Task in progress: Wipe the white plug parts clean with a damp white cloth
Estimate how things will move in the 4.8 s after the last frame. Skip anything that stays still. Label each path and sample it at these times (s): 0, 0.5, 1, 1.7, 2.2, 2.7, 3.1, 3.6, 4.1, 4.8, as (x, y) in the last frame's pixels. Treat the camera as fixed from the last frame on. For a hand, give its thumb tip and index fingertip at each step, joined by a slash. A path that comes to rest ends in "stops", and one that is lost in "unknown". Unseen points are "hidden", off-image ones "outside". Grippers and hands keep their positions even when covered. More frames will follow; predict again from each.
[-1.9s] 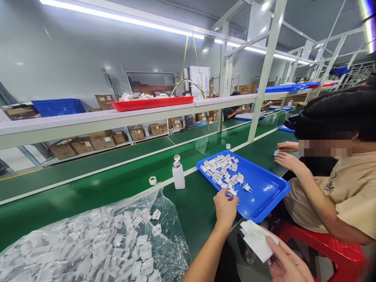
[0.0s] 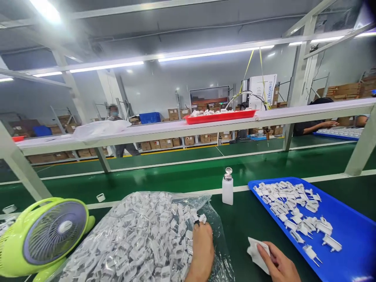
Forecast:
white cloth: (258, 254) (259, 249) (259, 245) (285, 279) (298, 281) (281, 256) (257, 248) (261, 263) (283, 269) (258, 254)
white two-pin plug part: (202, 219) (241, 242) (248, 258) (244, 252) (249, 249) (254, 259) (253, 258) (252, 262) stops
left hand: (203, 236)/(209, 229) (240, 261)/(249, 248) (239, 271)/(254, 257) (243, 259)/(243, 245) (252, 250)/(253, 246) (250, 263)/(249, 243) (247, 261)/(256, 256) (249, 264)/(257, 266) (251, 263)/(255, 256) (248, 265)/(256, 266)

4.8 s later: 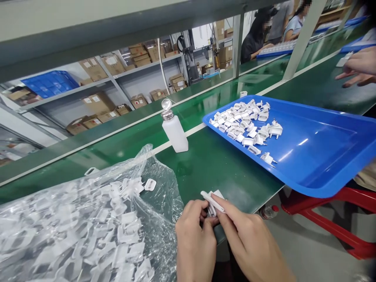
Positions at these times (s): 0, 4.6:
white cloth: (214, 201) (222, 208)
white two-pin plug part: (210, 210) (219, 215)
left hand: (205, 217)/(213, 214) (218, 224)/(219, 214)
right hand: (225, 213)/(209, 195) (230, 225)/(219, 206)

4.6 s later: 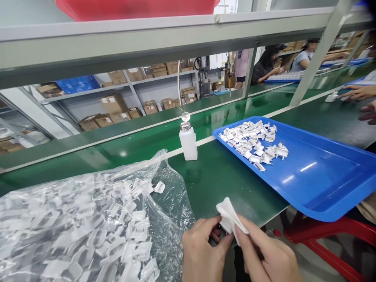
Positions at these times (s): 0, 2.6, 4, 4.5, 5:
white cloth: (231, 216) (261, 219) hidden hidden (246, 212)
white two-pin plug part: (226, 224) (231, 223) (234, 220) (225, 223) (232, 228)
left hand: (225, 233)/(227, 222) (230, 232)/(229, 211) (238, 226)/(229, 212) (231, 227)/(220, 216) (239, 230)/(227, 219)
right hand: (239, 232)/(228, 215) (266, 220)/(258, 211) unknown

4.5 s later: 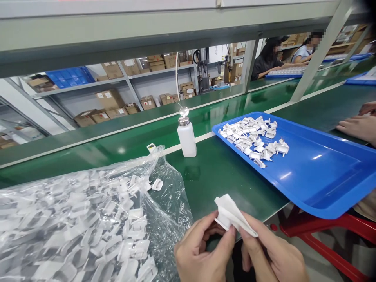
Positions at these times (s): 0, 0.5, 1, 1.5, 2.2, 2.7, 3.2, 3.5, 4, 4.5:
white cloth: hidden (247, 210) (250, 205) (243, 208) hidden hidden hidden hidden outside outside
white two-pin plug part: (224, 220) (231, 225) (227, 223) (229, 221) (279, 166) stops
left hand: (231, 225)/(220, 214) (239, 229)/(227, 217) (224, 213)/(234, 224) (223, 210)/(239, 223) (346, 193)/(333, 169) unknown

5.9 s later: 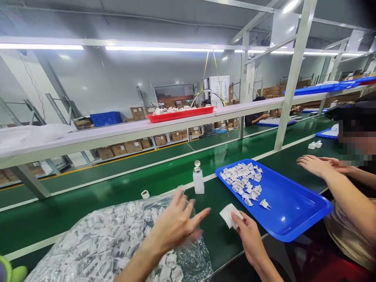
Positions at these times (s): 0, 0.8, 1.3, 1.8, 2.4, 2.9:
white cloth: (231, 215) (221, 204) (224, 203) (224, 204) (226, 203) (230, 204)
white dispenser bottle with metal cap: (198, 180) (200, 176) (209, 183) (211, 185) (213, 183) (214, 182)
right hand: (232, 212)/(228, 210) (223, 200)/(221, 201) (230, 199)/(226, 198) (232, 198)/(228, 197) (235, 197)/(231, 196) (237, 196)/(232, 196)

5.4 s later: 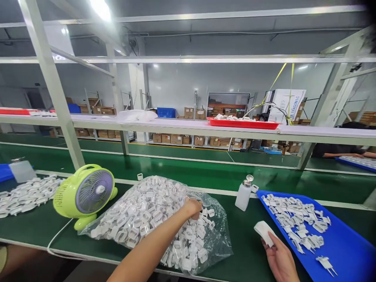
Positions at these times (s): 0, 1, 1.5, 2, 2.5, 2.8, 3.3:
white cloth: (265, 233) (292, 263) (312, 280) outside (283, 254) (255, 255) (256, 258)
white two-pin plug part: (201, 206) (247, 230) (253, 253) (250, 254) (250, 257) (247, 257) (248, 260)
left hand: (208, 203)/(205, 198) (246, 232)/(248, 230) (244, 257)/(245, 239) (248, 253)/(251, 249) (246, 254)/(248, 248) (246, 256)/(252, 253) (242, 257)/(253, 259)
right hand: (267, 231)/(267, 229) (296, 258)/(295, 256) (314, 275)/(318, 274) outside (288, 255)/(287, 248) (257, 270)/(250, 243) (259, 271)/(246, 253)

